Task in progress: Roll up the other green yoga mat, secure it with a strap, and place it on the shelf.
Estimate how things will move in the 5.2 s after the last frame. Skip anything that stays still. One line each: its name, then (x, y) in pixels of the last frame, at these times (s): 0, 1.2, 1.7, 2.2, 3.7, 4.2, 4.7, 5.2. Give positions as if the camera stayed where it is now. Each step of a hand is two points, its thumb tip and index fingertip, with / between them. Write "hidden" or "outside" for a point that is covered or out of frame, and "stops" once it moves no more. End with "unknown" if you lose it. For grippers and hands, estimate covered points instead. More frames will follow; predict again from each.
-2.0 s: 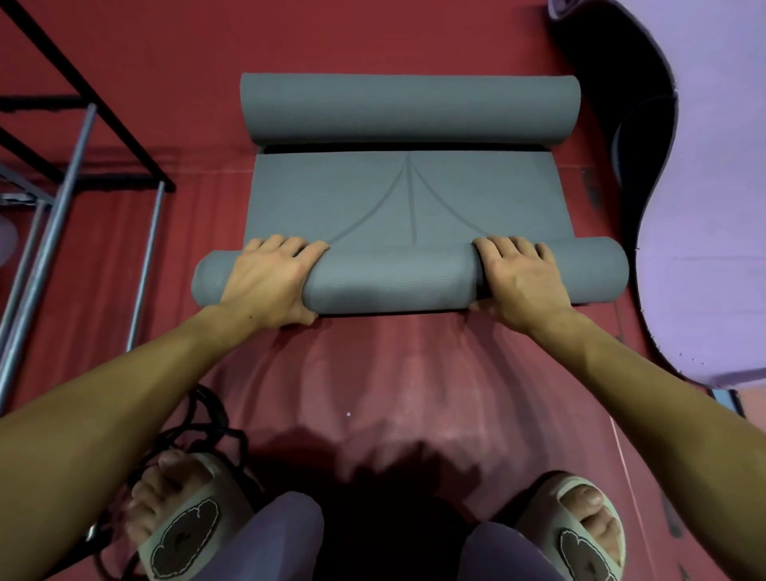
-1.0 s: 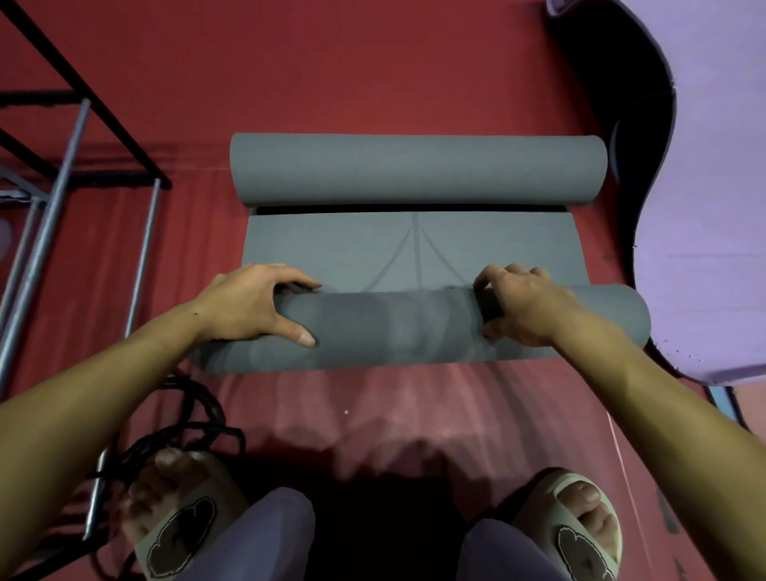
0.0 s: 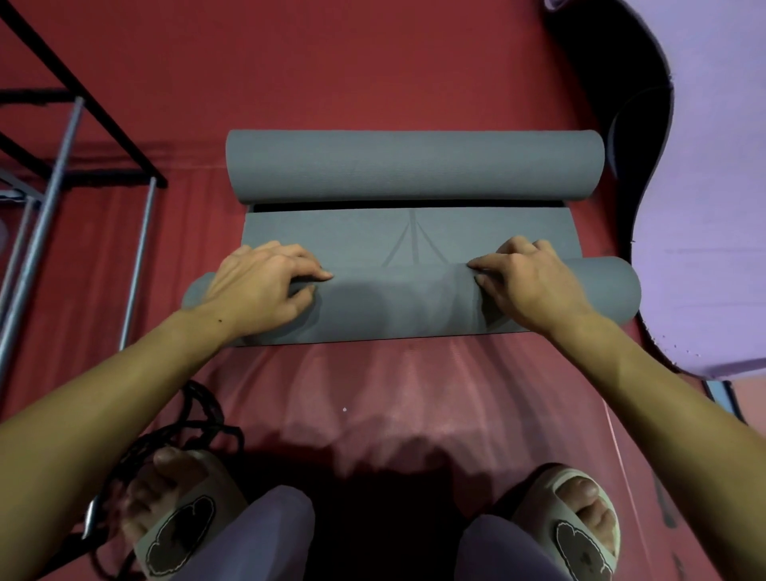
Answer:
gray-green yoga mat: (413, 266) (411, 253) (412, 263) (414, 312) (417, 277) (413, 273) (411, 268) (409, 266)
left hand: (315, 287)/(331, 275) (333, 321)/(316, 254) (329, 334)/(317, 266) (315, 380)/(331, 308) (315, 271)/(338, 239) (356, 322)/(346, 251) (351, 326)/(352, 234) (350, 324)/(351, 229)
right hand: (476, 275)/(469, 263) (456, 324)/(490, 241) (460, 323)/(489, 250) (467, 373)/(486, 300) (470, 263)/(473, 254) (467, 254)/(472, 251) (476, 254)/(480, 253) (465, 332)/(478, 244)

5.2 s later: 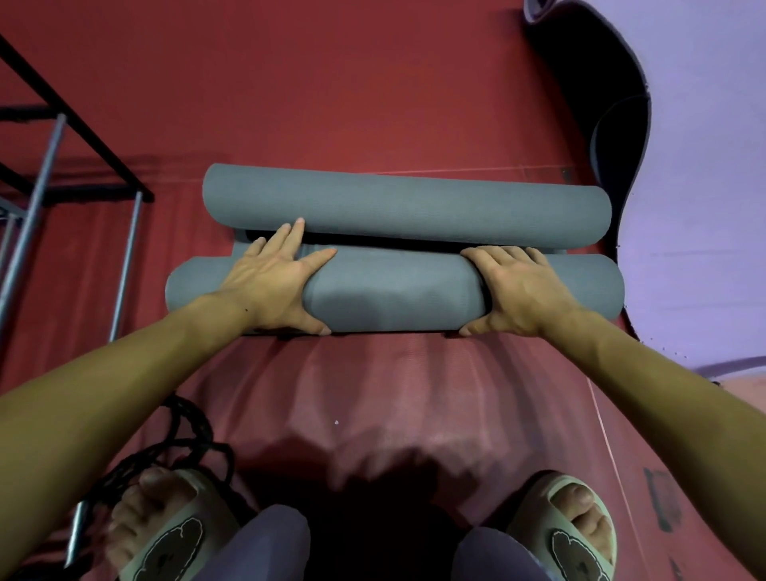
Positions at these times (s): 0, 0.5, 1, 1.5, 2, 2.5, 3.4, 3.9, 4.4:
gray-green yoga mat: (397, 276) (398, 271) (401, 309) (405, 323) (405, 300) (403, 292) (401, 280) (401, 272) (400, 274)
left hand: (339, 336)/(338, 240) (333, 343)/(323, 252) (327, 365)/(324, 303) (327, 372)/(340, 302) (325, 311)/(336, 264) (320, 279)/(336, 264) (346, 297)/(324, 246) (346, 313)/(319, 240) (324, 329)/(316, 245)
right hand: (455, 340)/(465, 252) (455, 333)/(461, 248) (471, 359)/(457, 302) (473, 362)/(466, 281) (471, 310)/(465, 275) (470, 273)/(469, 262) (471, 275)/(479, 249) (450, 315)/(483, 241) (464, 324)/(490, 246)

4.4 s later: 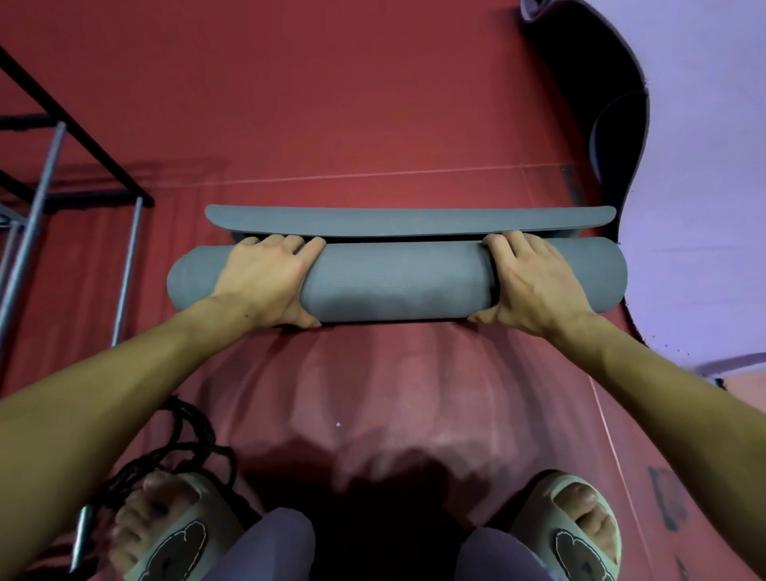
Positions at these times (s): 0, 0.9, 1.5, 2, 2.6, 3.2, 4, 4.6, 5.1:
gray-green yoga mat: (400, 276) (402, 312) (394, 289) (394, 272) (398, 332) (394, 300) (444, 205) hidden hidden
left hand: (324, 332)/(315, 248) (319, 337)/(320, 269) (308, 285)/(315, 266) (320, 330)/(315, 236) (315, 378)/(327, 315) (381, 351)/(376, 252) (399, 309)/(362, 205) unknown
right hand: (464, 325)/(489, 246) (468, 327)/(477, 266) (472, 272)/(476, 256) (459, 331)/(473, 232) (469, 362)/(457, 278) (488, 308)/(536, 310) (529, 167)/(559, 172) unknown

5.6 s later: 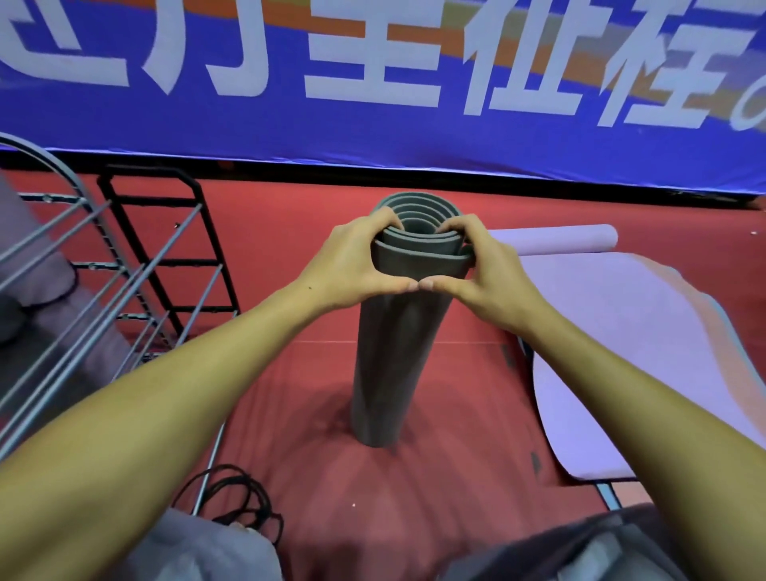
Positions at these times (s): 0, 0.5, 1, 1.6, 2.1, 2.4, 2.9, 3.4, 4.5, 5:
gray-green yoga mat: (397, 329) (412, 320) (382, 355) (384, 364) (386, 364) (386, 373) (389, 349) (391, 336) (390, 312) (393, 311)
black elastic loop strap: hidden hidden hidden (272, 498) (298, 452) (346, 326) (418, 280) (405, 250) (401, 255) (408, 270)
left hand: (417, 286)/(401, 241) (400, 356)/(394, 323) (325, 361)/(317, 362) (273, 543)/(275, 517) (313, 440)/(298, 435) (362, 313)/(347, 313) (415, 282)/(411, 280) (393, 311)/(384, 250) (395, 271)/(347, 258) (393, 278)/(348, 277)
right hand: (422, 282)/(440, 234) (418, 302)/(441, 295) (406, 380)/(408, 344) (407, 394)/(402, 355) (408, 397)/(399, 358) (399, 380)/(399, 333) (409, 323)/(427, 300) (417, 290)/(451, 272) (435, 260)/(442, 284) (446, 282)/(453, 293)

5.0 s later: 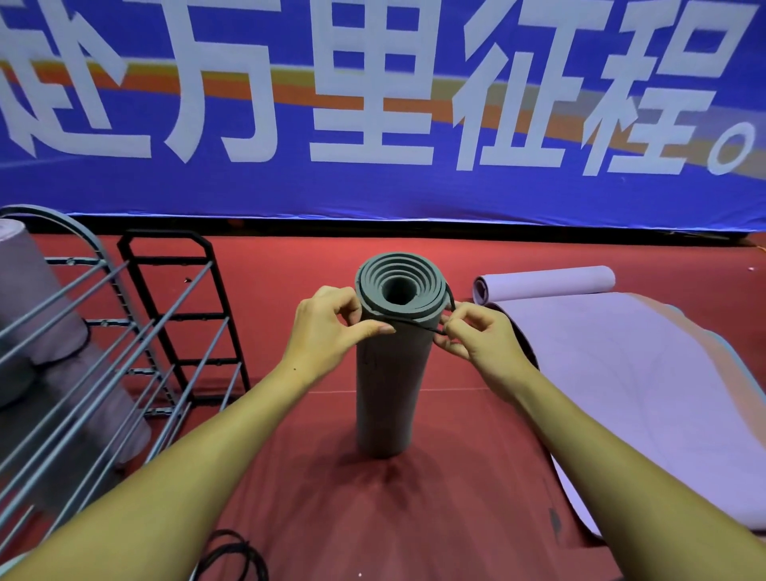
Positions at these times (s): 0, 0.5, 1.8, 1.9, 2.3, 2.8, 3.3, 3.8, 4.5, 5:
gray-green yoga mat: (393, 359) (393, 362) (398, 375) (396, 366) (385, 338) (385, 338) (385, 338) (379, 321) (279, 130) outside
black elastic loop strap: (405, 319) (405, 351) (409, 375) (404, 359) (392, 334) (384, 360) (378, 370) (378, 362) (299, 216) outside
left hand: (390, 327)/(347, 327) (384, 372)/(350, 359) (405, 369)/(388, 311) (391, 353)/(371, 309) (351, 316)/(355, 308) (343, 348)/(338, 345) (342, 361)/(345, 349) (380, 374)/(358, 332) (290, 244)/(249, 177) outside
right hand: (442, 329)/(450, 339) (452, 329)/(450, 335) (449, 329)/(455, 333) (447, 329)/(439, 326) (434, 314)/(432, 321) (423, 349)/(425, 355) (413, 359)/(411, 356) (382, 363)/(403, 324) (313, 277)/(361, 157) outside

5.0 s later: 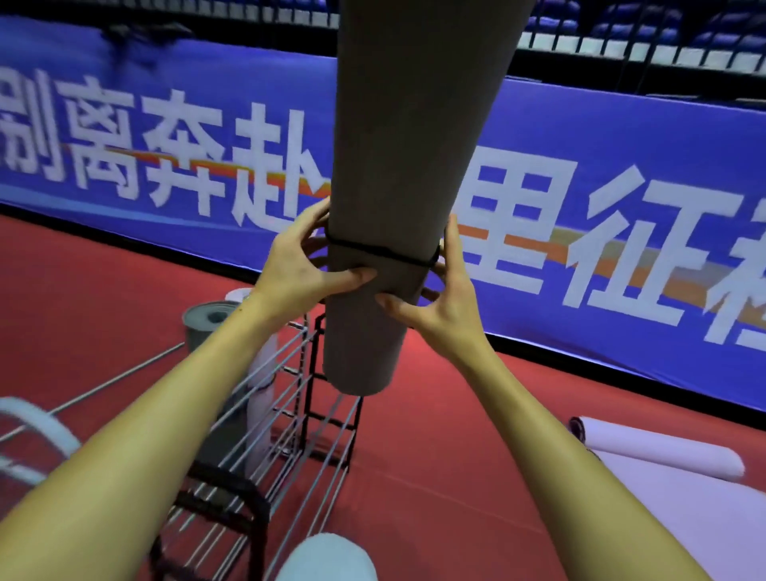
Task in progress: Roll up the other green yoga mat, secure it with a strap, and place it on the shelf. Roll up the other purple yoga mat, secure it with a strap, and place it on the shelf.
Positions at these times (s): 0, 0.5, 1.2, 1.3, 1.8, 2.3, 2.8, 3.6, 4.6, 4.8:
gray-green yoga mat: (393, 192) (210, 158) (158, 273) (152, 299) (161, 356) (175, 405) (179, 400) (181, 402) (276, 371) hidden
black elastic loop strap: (381, 250) (222, 196) (161, 312) (160, 335) (166, 391) (161, 462) (171, 445) (175, 452) hidden hidden
left hand: (370, 275)/(345, 205) (204, 225)/(176, 140) (154, 334)/(139, 265) (146, 355)/(131, 297) (142, 395)/(141, 346) (166, 394)/(159, 351) (163, 380)/(159, 343) (164, 371)/(163, 342) (495, 408)/(489, 402) (577, 475)/(567, 471)
right hand: (383, 297)/(447, 210) (225, 265)/(307, 173) (163, 350)/(210, 271) (164, 356)/(200, 285) (157, 336)/(208, 288) (185, 401)/(226, 324) (189, 388)/(201, 349) (204, 380)/(218, 327) (496, 415)/(494, 394) (603, 484)/(601, 466)

